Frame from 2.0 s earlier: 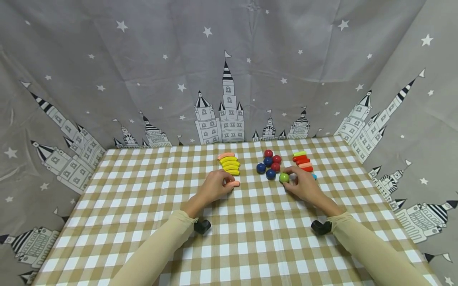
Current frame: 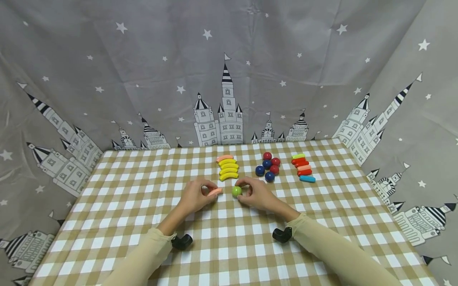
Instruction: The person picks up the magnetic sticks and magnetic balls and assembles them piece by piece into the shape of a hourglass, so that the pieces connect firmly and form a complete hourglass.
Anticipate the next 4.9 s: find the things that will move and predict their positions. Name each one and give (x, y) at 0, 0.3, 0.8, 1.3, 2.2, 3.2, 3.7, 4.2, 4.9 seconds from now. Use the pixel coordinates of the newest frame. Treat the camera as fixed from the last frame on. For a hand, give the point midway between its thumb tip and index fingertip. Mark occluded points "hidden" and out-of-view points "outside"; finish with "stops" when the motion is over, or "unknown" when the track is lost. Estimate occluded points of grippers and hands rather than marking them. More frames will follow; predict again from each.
pink curved magnetic stick: (214, 192) (213, 194) (211, 195) (209, 198) (207, 200) (207, 202) (206, 206) (206, 210) (205, 210)
green magnetic ball: (237, 191) (228, 192) (224, 193) (219, 195) stops
yellow curved magnetic stick: (229, 176) (229, 176) (229, 176) (229, 176) (229, 176) (227, 177) (232, 181) (243, 191) (243, 191)
left hand: (211, 191) (209, 192) (208, 194) (207, 196) (202, 200) (210, 197) stops
right hand: (228, 192) (220, 192) (215, 194) (211, 194) (222, 179) (222, 178) (226, 182) (239, 192) (234, 192)

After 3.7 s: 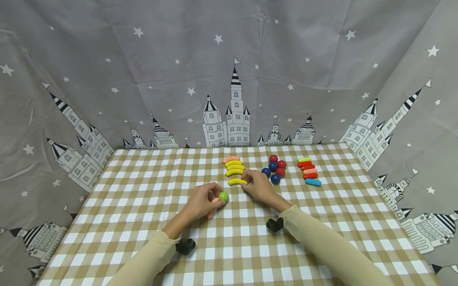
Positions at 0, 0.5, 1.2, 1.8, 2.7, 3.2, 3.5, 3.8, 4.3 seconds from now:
pink curved magnetic stick: (213, 205) (212, 209) (212, 208) (212, 210) (214, 210) (215, 210) (216, 211) (218, 212) (220, 215)
yellow curved magnetic stick: (238, 181) (249, 191) (249, 192) (252, 191) (250, 190) (239, 190) (237, 190) stops
right hand: (233, 182) (245, 193) (240, 192) (241, 191) (241, 190) (230, 190) stops

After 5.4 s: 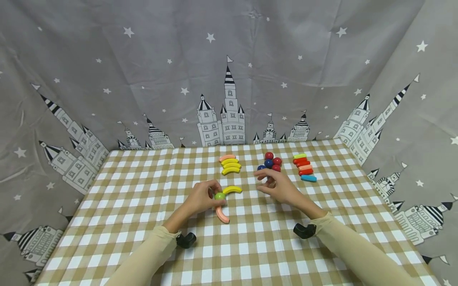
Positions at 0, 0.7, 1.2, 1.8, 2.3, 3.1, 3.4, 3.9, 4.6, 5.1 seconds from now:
green magnetic ball: (220, 197) (220, 199) (219, 199) hidden hidden (217, 204) stops
yellow curved magnetic stick: (232, 189) (231, 190) (230, 190) (231, 190) (230, 189) (224, 189) (222, 189) stops
dark blue magnetic ball: (271, 175) (271, 175) (271, 177) (271, 178) (271, 178) (272, 181) (271, 181) (268, 182) (252, 183) (237, 185)
left hand: (216, 197) (218, 195) (219, 195) (224, 191) (226, 190) (220, 189) (218, 190) stops
right hand: (248, 181) (264, 175) (262, 177) (263, 178) (263, 178) (263, 180) (263, 180) (259, 182) (242, 182) (228, 185)

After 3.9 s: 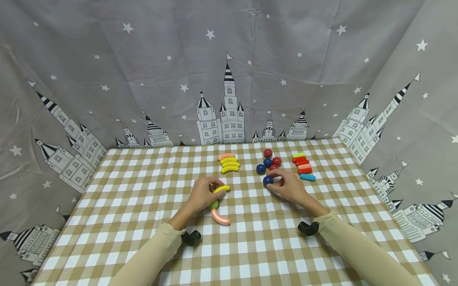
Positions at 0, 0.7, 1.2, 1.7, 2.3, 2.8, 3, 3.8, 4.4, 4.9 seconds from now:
green magnetic ball: (213, 204) (213, 204) (212, 204) (212, 205) (212, 205) (209, 208) (208, 209) (204, 213) stops
yellow curved magnetic stick: (220, 188) (219, 187) (218, 187) (218, 188) (218, 187) (212, 190) (211, 191) (203, 194) stops
dark blue magnetic ball: (268, 181) (251, 182) (236, 184) (231, 186) (230, 186) (224, 187) (222, 187) (213, 188) stops
yellow curved magnetic stick: (230, 169) (230, 169) (230, 169) (230, 169) (230, 169) (230, 169) (230, 169) (230, 171) (230, 174) (236, 180)
left hand: (216, 188) (215, 187) (213, 188) (213, 188) (216, 186) (210, 188) (208, 189) (199, 193) (207, 188) (207, 188)
right hand: (258, 181) (242, 181) (227, 184) (221, 186) (221, 186) (223, 174) (222, 172) (220, 172) (222, 175) (229, 181)

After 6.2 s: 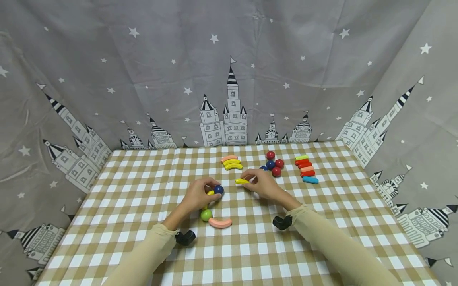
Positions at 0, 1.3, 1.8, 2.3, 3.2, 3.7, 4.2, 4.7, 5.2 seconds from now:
pink curved magnetic stick: (220, 224) (230, 222) (231, 222) (231, 224) (231, 224) (231, 224) (231, 223) (238, 216) (240, 216)
green magnetic ball: (206, 215) (215, 217) (215, 217) (215, 219) (215, 219) (216, 220) (216, 219) (223, 215) (223, 216)
yellow curved magnetic stick: (209, 195) (210, 204) (209, 204) (210, 206) (211, 207) (211, 206) (212, 205) stops
yellow curved magnetic stick: (243, 182) (232, 187) (231, 188) (232, 188) (234, 191) (234, 192) (234, 189) stops
right hand: (233, 182) (223, 186) (222, 188) (223, 188) (229, 187) (251, 178) (265, 172) stops

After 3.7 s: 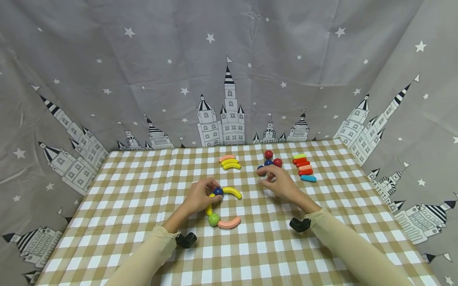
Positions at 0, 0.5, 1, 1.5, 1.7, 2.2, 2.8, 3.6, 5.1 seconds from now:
pink curved magnetic stick: (230, 224) (230, 223) (237, 216) (238, 216) (241, 216) (241, 216) (241, 216) (243, 216) (252, 212)
green magnetic ball: (214, 220) (214, 219) (221, 215) (222, 216) (224, 217) (224, 218) (224, 217) (227, 219) (241, 221)
yellow curved magnetic stick: (209, 207) (210, 205) (213, 204) (213, 205) (215, 207) (215, 207) (215, 208) (216, 210) (225, 216)
dark blue magnetic ball: (218, 192) (218, 190) (219, 188) (218, 189) (219, 190) (219, 191) hidden hidden (220, 203)
red magnetic ball: (274, 170) (274, 170) (275, 170) (274, 172) (275, 172) (275, 173) (275, 174) (272, 176) (269, 179)
left hand: (213, 192) (213, 191) (213, 188) (213, 190) (213, 191) (213, 190) (225, 186) stops
right hand: (249, 177) (264, 171) (264, 169) (263, 171) (264, 172) (264, 173) (264, 173) (262, 176) (259, 179)

